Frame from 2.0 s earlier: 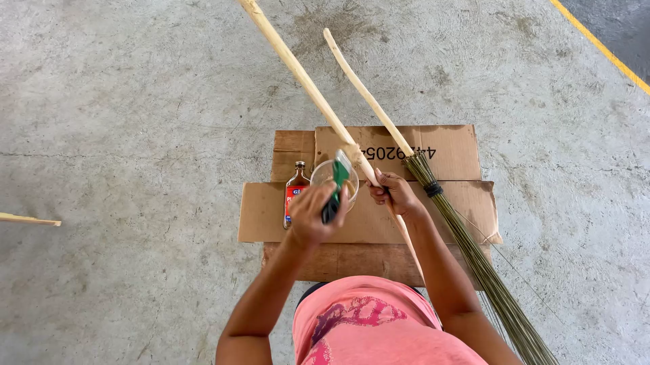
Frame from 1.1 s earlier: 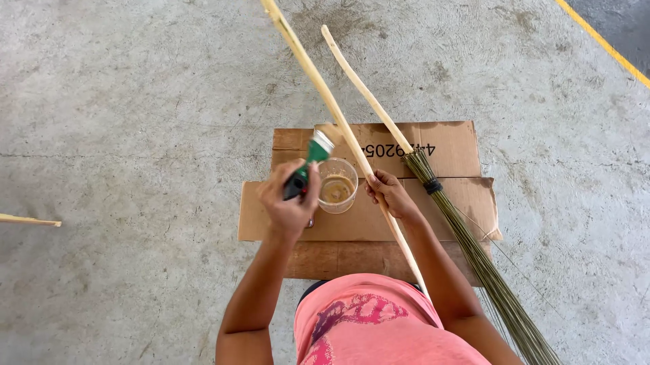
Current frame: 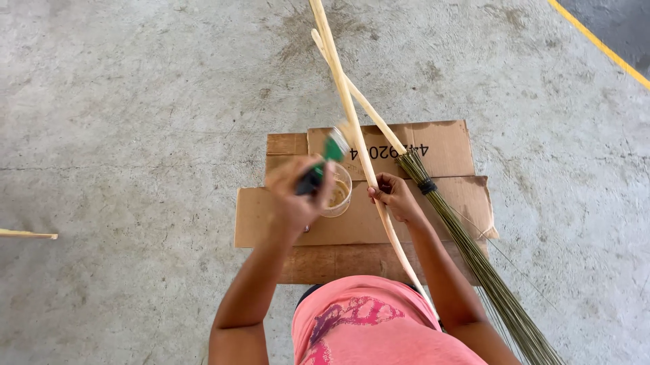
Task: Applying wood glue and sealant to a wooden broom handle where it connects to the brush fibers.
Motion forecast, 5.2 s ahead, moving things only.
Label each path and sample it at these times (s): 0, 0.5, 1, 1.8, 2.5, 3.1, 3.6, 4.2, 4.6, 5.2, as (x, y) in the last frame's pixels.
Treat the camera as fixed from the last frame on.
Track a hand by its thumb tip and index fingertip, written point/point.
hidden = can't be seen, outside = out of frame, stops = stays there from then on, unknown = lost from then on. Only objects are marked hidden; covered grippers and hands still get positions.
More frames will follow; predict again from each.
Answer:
green-handled paintbrush: (329, 157) (311, 175) (329, 183) (317, 178) (343, 163) (342, 161) (330, 158) (325, 156) (331, 161) (321, 155)
broom with wooden handle: (374, 188) (373, 188) (389, 190) (389, 183) (376, 183) (373, 183) (367, 180) stops
left hand: (325, 164)/(318, 163) (317, 170)/(310, 174) (324, 184)/(326, 179) (324, 184)/(318, 181) (343, 172)/(334, 165) (351, 173)/(341, 165) (341, 169)/(332, 168) (332, 166)/(323, 163) (340, 173)/(332, 171) (333, 163)/(325, 164)
right hand: (368, 190)/(369, 187) (367, 189)/(366, 186) (392, 176)/(378, 179) (389, 176)/(377, 175) (374, 182)/(366, 181) (365, 179)/(368, 181) (364, 179)/(366, 166) (364, 175)/(359, 180) (368, 172)/(359, 179) (361, 181)/(360, 174)

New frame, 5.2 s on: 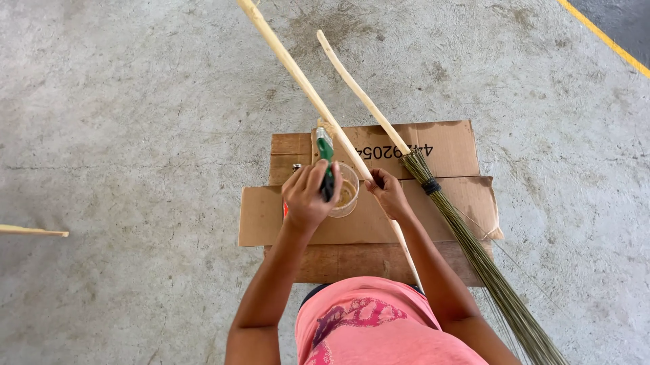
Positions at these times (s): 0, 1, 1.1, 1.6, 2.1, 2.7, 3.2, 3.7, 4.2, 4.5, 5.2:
green-handled paintbrush: (326, 155) (312, 127) (316, 147) (348, 140) (337, 119) (338, 177) (340, 178) (337, 174) (314, 151) (333, 143) (329, 146)
broom with wooden handle: (370, 180) (393, 170) (388, 179) (390, 177) (394, 169) (386, 169) (387, 170) (389, 170) (383, 176) stops
left hand: (338, 163)/(329, 164) (313, 146)/(304, 143) (313, 148)/(303, 145) (351, 148)/(343, 145) (344, 130)/(334, 131) (337, 179)/(336, 177) (336, 180)/(343, 177) (336, 184)/(341, 176) (306, 159)/(301, 157) (332, 151)/(323, 149) (330, 157)/(322, 158)
right hand: (366, 181)/(365, 175) (389, 194)/(390, 188) (395, 207)/(398, 192) (398, 195)/(392, 204) (400, 185)/(398, 197) (391, 183)/(391, 195) (393, 184)/(390, 196) (394, 185)/(392, 197) (389, 190)/(383, 197) (389, 191)/(384, 198) (387, 193)/(382, 191)

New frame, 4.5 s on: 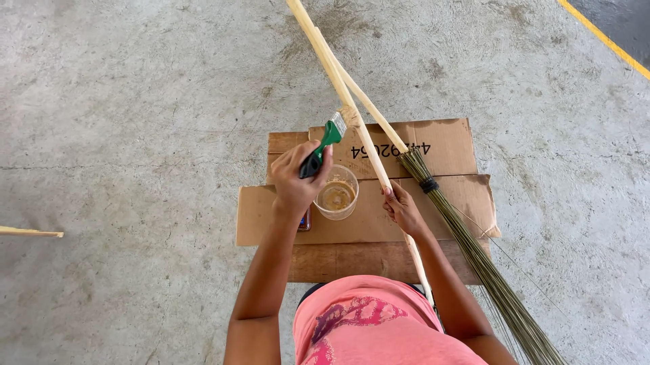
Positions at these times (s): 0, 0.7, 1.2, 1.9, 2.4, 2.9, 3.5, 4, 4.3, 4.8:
green-handled paintbrush: (329, 139) (325, 142) (318, 128) (355, 157) (351, 166) (304, 131) (330, 156) (341, 145) (352, 158) (351, 163)
left hand: (328, 147)/(319, 145) (326, 153)/(318, 154) (327, 138)/(319, 140) (359, 168)/(351, 168) (357, 171)/(345, 180) (300, 145)/(294, 140) (321, 171)/(322, 160) (342, 167)/(339, 155) (354, 177)/(352, 165) (357, 183)/(354, 171)
right hand: (386, 187)/(381, 194) (384, 188)/(379, 187) (382, 189)/(382, 188) (401, 169)/(388, 183) (386, 175)/(382, 177) (385, 170)/(377, 174) (392, 169)/(380, 180) (387, 172)/(376, 183) (384, 173)/(372, 183) (384, 175)/(371, 186)

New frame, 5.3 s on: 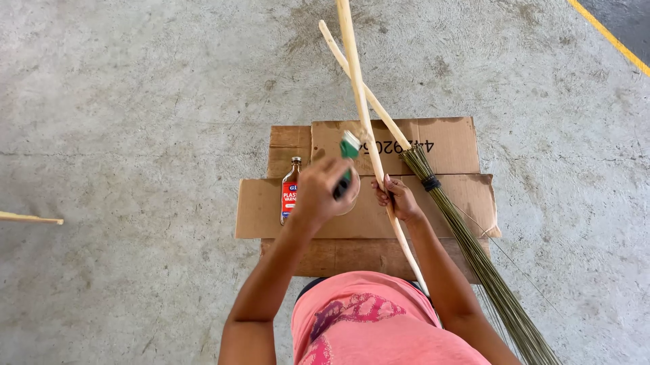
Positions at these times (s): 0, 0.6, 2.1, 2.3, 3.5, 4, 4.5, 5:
green-handled paintbrush: (348, 157) (343, 179) (334, 173) (326, 169) (351, 151) (355, 147) (351, 142) (344, 151)
left hand: (355, 177)/(351, 164) (347, 181)/(344, 174) (338, 173)/(333, 172) (320, 166)/(318, 165) (354, 168)/(352, 157) (362, 159)/(357, 151) (362, 157)/(356, 149) (350, 160)/(346, 154)

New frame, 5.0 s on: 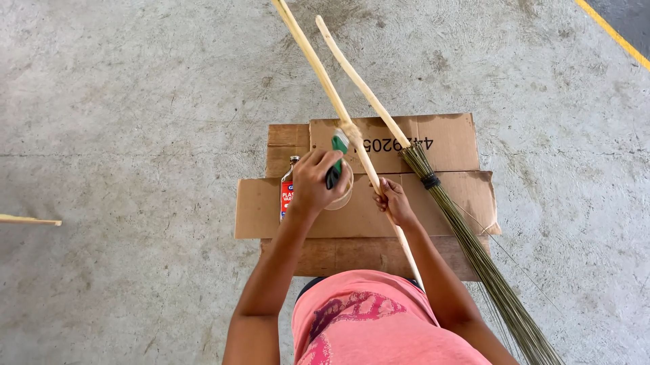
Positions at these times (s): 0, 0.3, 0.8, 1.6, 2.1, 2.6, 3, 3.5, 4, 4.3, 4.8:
green-handled paintbrush: (338, 153) (350, 179) (338, 172) (337, 156) (352, 179) (363, 182) (350, 175) (353, 179) (323, 146) (327, 166) (365, 165)
broom with wooden handle: (373, 175) (373, 175) (375, 172) (374, 170) (380, 167) (382, 165) (380, 166) (378, 167) (374, 167) (387, 166) (386, 168)
left hand: (344, 163)/(340, 156) (354, 189)/(351, 184) (342, 187)/(338, 179) (342, 166)/(340, 163) (354, 191)/(352, 182) (368, 199)/(365, 192) (356, 193)/(352, 188) (358, 194)/(354, 190) (331, 162)/(328, 155) (350, 179)/(338, 172) (385, 164)/(371, 160)
right hand: (383, 179)/(370, 186) (377, 184)/(373, 185) (383, 174)/(376, 186) (375, 178)/(371, 182) (385, 172)/(376, 173) (390, 164)/(378, 173) (386, 163)/(373, 172) (385, 166)/(373, 175) (380, 167)/(371, 176) (390, 168)/(382, 173) (386, 169)/(376, 174)

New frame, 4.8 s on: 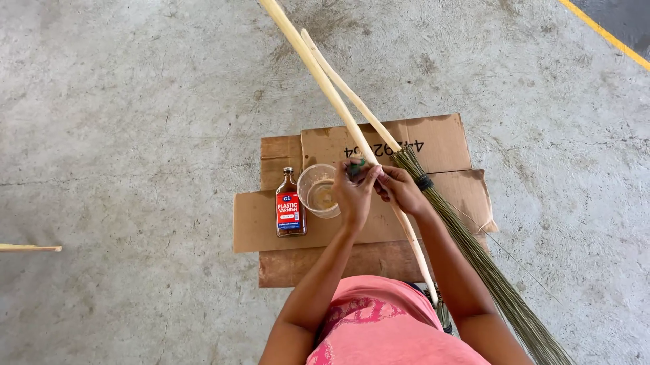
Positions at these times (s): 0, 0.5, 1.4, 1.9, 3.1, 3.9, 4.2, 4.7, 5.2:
green-handled paintbrush: (356, 168) (336, 169) (330, 178) (331, 183) (308, 190) (314, 153) (322, 150) (327, 151) (318, 141)
broom with wooden handle: (378, 170) (391, 180) (367, 178) (358, 179) (380, 182) (375, 183) stops
clear plastic cup: (321, 191) (321, 191) (321, 191) (320, 183) (334, 202) stops
left hand: (376, 166)/(362, 163) (349, 167)/(347, 167) (331, 181)/(322, 181) (338, 184)/(332, 184) (308, 183)/(304, 187) (323, 152)/(318, 150) (336, 155)/(321, 152) (342, 153)/(327, 153) (335, 143)/(323, 142)
right hand: (379, 171)/(369, 176) (416, 232)/(416, 243) (374, 190)/(373, 200) (367, 186)/(364, 199) (390, 204)/(385, 208) (387, 207)/(384, 211) (384, 208)/(384, 212) (381, 209)/(382, 214) (385, 204)/(383, 213)

